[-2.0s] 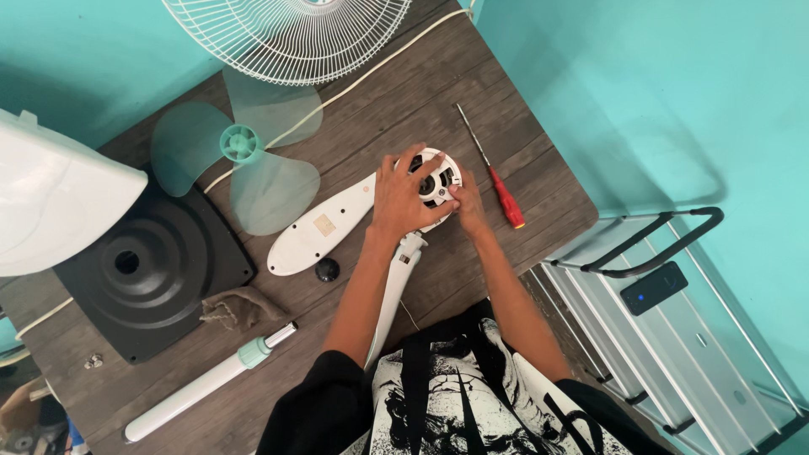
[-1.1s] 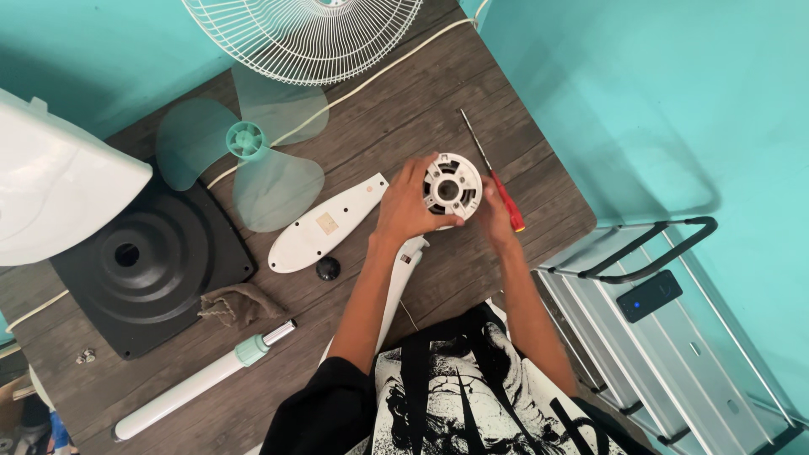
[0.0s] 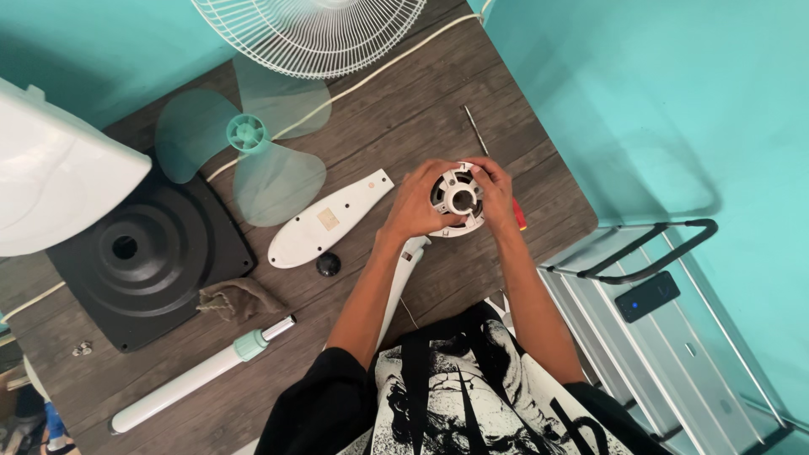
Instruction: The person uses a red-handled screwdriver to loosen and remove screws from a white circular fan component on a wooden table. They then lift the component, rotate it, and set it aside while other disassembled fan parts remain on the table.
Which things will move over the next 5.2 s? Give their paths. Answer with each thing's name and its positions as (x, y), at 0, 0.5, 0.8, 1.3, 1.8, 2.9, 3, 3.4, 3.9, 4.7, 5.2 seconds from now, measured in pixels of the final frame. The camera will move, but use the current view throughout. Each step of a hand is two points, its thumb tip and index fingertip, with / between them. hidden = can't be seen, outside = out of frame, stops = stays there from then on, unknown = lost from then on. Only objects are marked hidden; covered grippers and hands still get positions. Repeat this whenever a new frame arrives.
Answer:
white fan motor housing: (456, 201) (457, 202) (455, 202) (460, 203) (461, 205) (469, 207) (471, 207) (474, 190) (464, 174) (458, 168) (454, 166)
white fan neck with control panel: (382, 316) (382, 316) (382, 316) (382, 316) (382, 316) (382, 316) (382, 316) (382, 316) (382, 316) (368, 334) (365, 343)
left hand: (463, 222)/(457, 166) (461, 222)/(457, 169) (460, 222)/(454, 169) (462, 228)/(452, 166) (429, 186)/(431, 178) (447, 174)/(448, 172) (449, 172)/(449, 170) (438, 168)/(438, 166) (426, 173)/(423, 174) (412, 304)/(382, 278) (407, 321)/(381, 281)
right hand: (473, 167)/(464, 162) (472, 169)/(465, 163) (469, 169)/(462, 164) (477, 172)/(470, 168) (492, 180)/(486, 174) (464, 171)/(470, 173) (466, 170)/(470, 173) (497, 166)/(496, 158) (481, 170)/(498, 145) (487, 156)/(481, 138) (482, 152)/(476, 132)

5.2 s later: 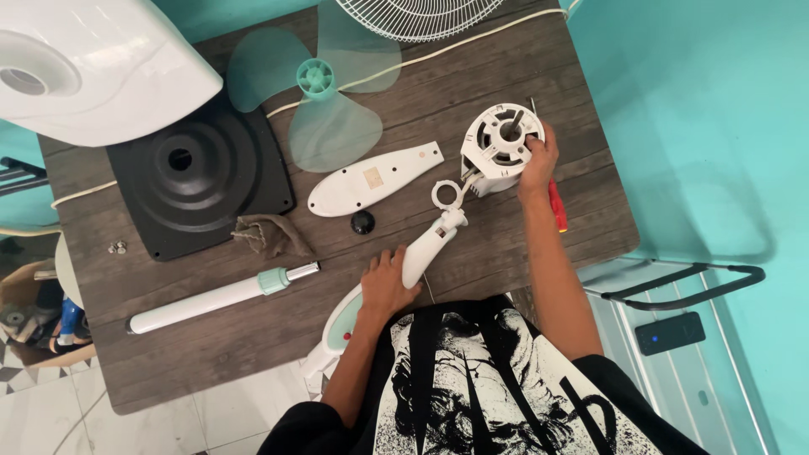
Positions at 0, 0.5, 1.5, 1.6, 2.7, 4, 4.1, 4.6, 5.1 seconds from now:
white fan motor housing: (501, 148) (507, 145) (504, 143) (504, 143) (496, 124) (494, 116) stops
white fan neck with control panel: (383, 289) (385, 278) (394, 262) (396, 250) (376, 208) (366, 191) (366, 200) (365, 227) (351, 244)
left hand: (418, 289)/(402, 245) (415, 283)/(408, 233) (405, 263)/(388, 220) (401, 256)/(383, 212) (391, 187)/(400, 179) (386, 221)/(374, 201) (379, 235)/(365, 215) (361, 271)/(347, 249) (345, 272)/(340, 261)
right hand: (532, 139)/(530, 119) (538, 140)/(539, 119) (535, 138)/(534, 117) (536, 137)/(537, 116) (533, 95)/(532, 89) (531, 87)/(537, 100) (517, 109)/(537, 108) (443, 290)/(453, 277) (430, 300)/(446, 295)

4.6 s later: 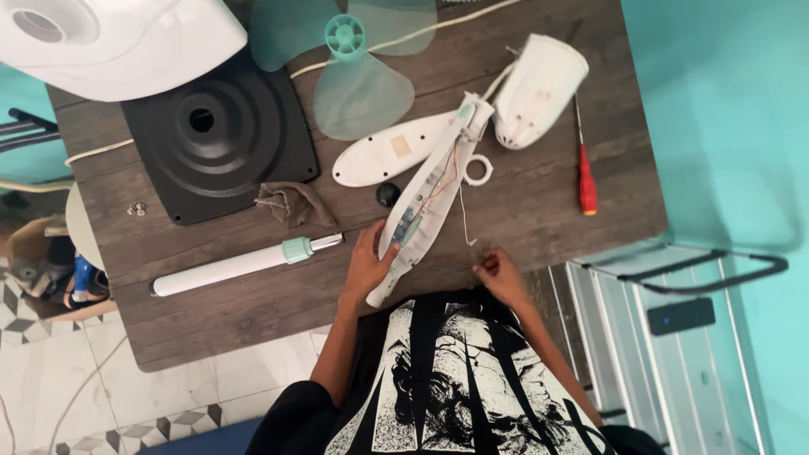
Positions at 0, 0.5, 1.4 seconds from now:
left hand: (397, 244)/(382, 221) (379, 245)/(372, 233) (375, 249)/(371, 237)
right hand: (474, 266)/(484, 254) (463, 276)/(479, 271) (446, 283)/(450, 278)

